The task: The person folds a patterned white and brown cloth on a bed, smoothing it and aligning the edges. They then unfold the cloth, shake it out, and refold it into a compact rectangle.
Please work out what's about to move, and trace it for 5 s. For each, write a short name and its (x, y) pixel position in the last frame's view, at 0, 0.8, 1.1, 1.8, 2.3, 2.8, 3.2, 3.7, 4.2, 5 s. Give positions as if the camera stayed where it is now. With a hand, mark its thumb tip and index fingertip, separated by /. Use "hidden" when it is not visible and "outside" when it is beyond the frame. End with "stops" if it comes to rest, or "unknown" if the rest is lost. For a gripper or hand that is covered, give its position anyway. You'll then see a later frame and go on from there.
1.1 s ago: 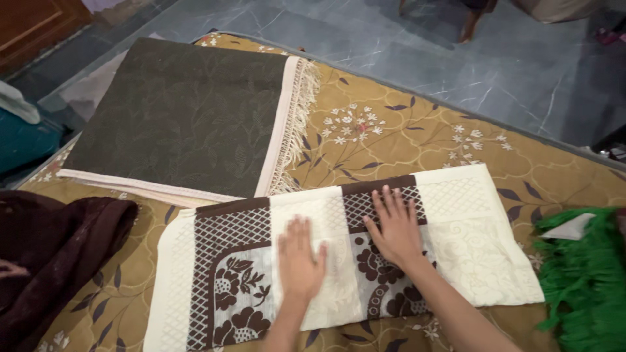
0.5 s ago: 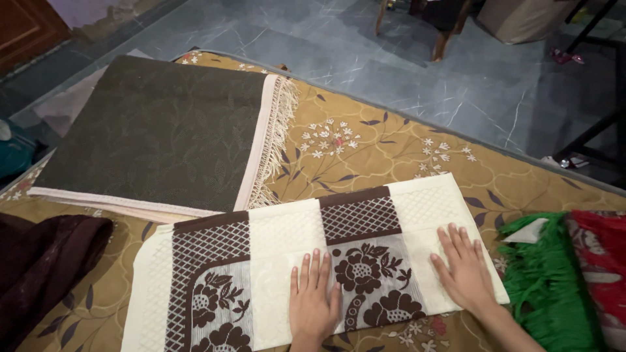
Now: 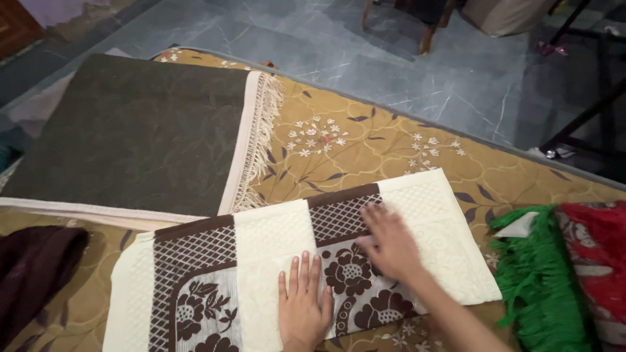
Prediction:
white and brown patterned cloth: (305, 268) (305, 268) (305, 268) (295, 268) (263, 279) (254, 279) (254, 278) (306, 273) (300, 273) (292, 288)
left hand: (330, 289)/(316, 256) (327, 289)/(315, 256) (327, 290)/(315, 256) (325, 286)/(313, 255) (280, 265)/(287, 269) (278, 264)/(283, 263) (292, 263)/(283, 250) (429, 259)/(415, 226) outside/(184, 345) (5, 339)/(11, 328)
right hand: (359, 238)/(366, 207) (369, 215)/(374, 189) (433, 205)/(460, 187) (413, 242)/(423, 220) (294, 324)/(288, 286) (309, 268)/(306, 237) (379, 247)/(374, 227) (509, 252)/(457, 239) (485, 307)/(456, 274) (561, 222)/(561, 212)

